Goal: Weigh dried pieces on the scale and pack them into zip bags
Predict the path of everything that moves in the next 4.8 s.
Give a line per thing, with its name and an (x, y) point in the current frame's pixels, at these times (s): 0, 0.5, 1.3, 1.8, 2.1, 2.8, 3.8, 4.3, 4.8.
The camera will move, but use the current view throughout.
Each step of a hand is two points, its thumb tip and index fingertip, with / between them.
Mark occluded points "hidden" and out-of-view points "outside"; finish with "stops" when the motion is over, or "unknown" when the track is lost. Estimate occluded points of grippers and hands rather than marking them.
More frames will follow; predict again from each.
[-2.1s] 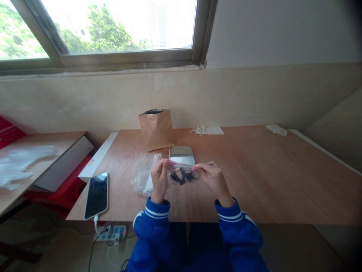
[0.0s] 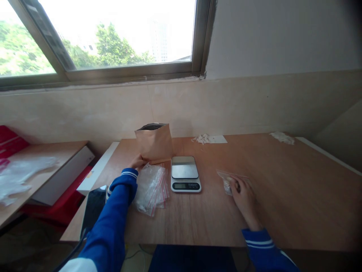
brown kraft paper pouch: (154, 143) (153, 143) (158, 159) (158, 161) (158, 160) (157, 163) (159, 160) (155, 153) (156, 155)
bunch of brown dried pieces: hidden hidden hidden hidden hidden hidden (156, 183) (184, 167) (179, 168)
left hand: (151, 162)/(151, 153) (132, 148)/(132, 137) (146, 155)/(147, 151) (146, 166)/(148, 162) (150, 172)/(150, 168) (146, 172)/(147, 166) (147, 165)/(149, 160) (142, 149)/(141, 150) (143, 152)/(142, 153)
right hand: (232, 181)/(231, 177) (244, 178)/(244, 171) (157, 178)/(148, 168) (161, 174)/(155, 170) (148, 167)/(148, 163) (150, 169)/(146, 164) (161, 178)/(156, 172) (184, 163)/(182, 157) (181, 170)/(176, 163)

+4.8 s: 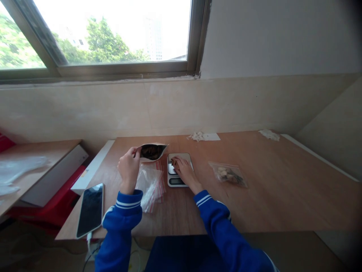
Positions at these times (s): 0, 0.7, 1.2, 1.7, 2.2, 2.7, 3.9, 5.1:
left hand: (140, 149)/(139, 150) (140, 150)/(140, 151) (144, 154)/(144, 154) (149, 160)/(148, 156) (148, 160)/(147, 157) (144, 158)/(143, 155) stops
right hand: (177, 167)/(173, 160) (183, 166)/(187, 155) (165, 162)/(156, 162) (155, 158)/(145, 158) (153, 161)/(148, 158) (163, 167)/(155, 166) unknown

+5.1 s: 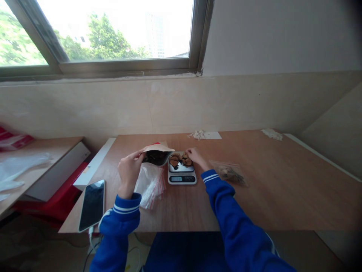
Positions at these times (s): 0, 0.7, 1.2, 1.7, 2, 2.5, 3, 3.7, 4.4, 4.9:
brown kraft paper pouch: (157, 153) (155, 154) (157, 156) (149, 145) (152, 141) (151, 137) stops
clear zip bag with red seal: hidden hidden hidden hidden hidden hidden (149, 182) (162, 177) (164, 172) (168, 169)
left hand: (143, 153)/(142, 152) (141, 157)/(141, 155) (144, 166)/(145, 161) (136, 136)/(136, 135) (136, 128)/(132, 126) (143, 145)/(137, 140) (151, 196)/(148, 195) (158, 175)/(161, 184) (158, 163)/(163, 172) (162, 164)/(169, 168)
right hand: (186, 151)/(185, 154) (153, 174)/(147, 167) (157, 171)/(154, 171) (155, 205)/(146, 205) (167, 221)/(159, 225) (179, 214)/(169, 217) (182, 213)/(172, 217) (175, 176)/(176, 183) (187, 166)/(184, 162) (173, 160)/(171, 158)

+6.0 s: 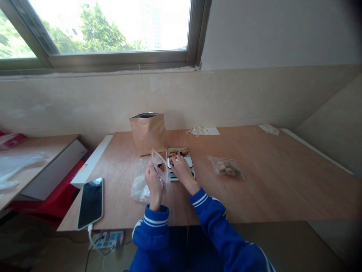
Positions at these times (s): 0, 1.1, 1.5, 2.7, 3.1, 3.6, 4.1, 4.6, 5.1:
clear zip bag with red seal: (161, 168) (164, 172) (163, 173) (164, 174) (164, 176) (166, 177) (167, 172) (165, 173) (169, 168)
bunch of brown dried pieces: (179, 153) (179, 153) (177, 154) (172, 152) (167, 163) (166, 165) (167, 170) (164, 168) (168, 166)
left hand: (150, 161)/(156, 173) (156, 163)/(160, 175) (154, 164)/(157, 176) (155, 162)/(159, 176) (157, 163)/(162, 174) (159, 164)/(164, 174) (156, 165)/(164, 173) (153, 166)/(159, 177) (160, 167)/(168, 173)
right hand: (173, 164)/(170, 162) (166, 174)/(161, 178) (176, 157)/(178, 149) (178, 153)/(177, 152) (171, 162)/(172, 160) (164, 167)/(165, 167) (165, 163)/(162, 163) (174, 162)/(169, 170) (170, 186)/(172, 165)

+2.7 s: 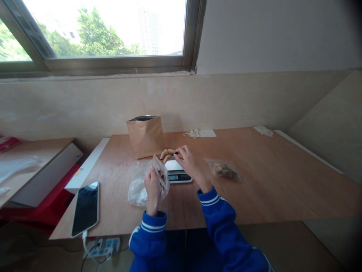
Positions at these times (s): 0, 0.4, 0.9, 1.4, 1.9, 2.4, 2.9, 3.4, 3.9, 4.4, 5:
clear zip bag with red seal: (161, 177) (161, 179) (163, 180) (164, 175) (162, 175) (166, 171) (179, 175) (180, 185) (178, 186) (174, 188) (183, 186)
bunch of brown dried pieces: (169, 155) (164, 165) (163, 167) (163, 172) (161, 171) (165, 169) (177, 177) (180, 187) (179, 188) (175, 193) (184, 190)
left hand: (152, 165)/(156, 178) (154, 166)/(159, 177) (156, 166)/(161, 177) (153, 168)/(161, 176) (150, 169)/(156, 180) (157, 170)/(165, 175) (161, 171)/(158, 165) (166, 172)/(173, 170) (167, 175)/(176, 172) (154, 174)/(165, 171) (167, 176)/(172, 174)
right hand: (175, 155)/(174, 154) (168, 165)/(169, 163) (162, 170)/(162, 169) (162, 166)/(159, 166) (171, 164)/(166, 173) (167, 189)/(169, 167) (194, 175)/(189, 171) (188, 182)/(181, 180) (190, 191)/(175, 183) (191, 188)/(187, 189) (201, 175)/(192, 169)

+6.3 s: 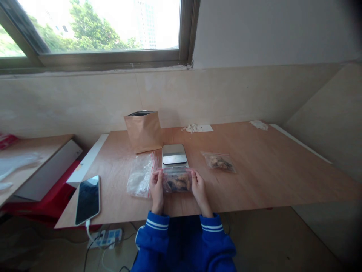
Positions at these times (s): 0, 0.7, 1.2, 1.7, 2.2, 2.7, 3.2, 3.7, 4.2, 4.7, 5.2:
left hand: (161, 172)/(163, 172) (161, 172)/(163, 173) (162, 172)/(163, 174) (166, 173)/(167, 174) (165, 173)/(167, 174) (170, 174)/(170, 175) (170, 175)/(170, 175) (172, 176)/(173, 175) (171, 176)/(172, 175) (174, 177)/(175, 177) (175, 177)/(175, 178)
right hand: (192, 171)/(185, 171) (195, 170)/(193, 170) (195, 170)/(193, 170) (194, 170)/(192, 170) (193, 170)/(191, 170) (189, 172)/(188, 172) (190, 172)/(188, 172) (188, 173)/(187, 173) (186, 174)/(186, 173) (183, 175)/(182, 175) (180, 177)/(179, 177)

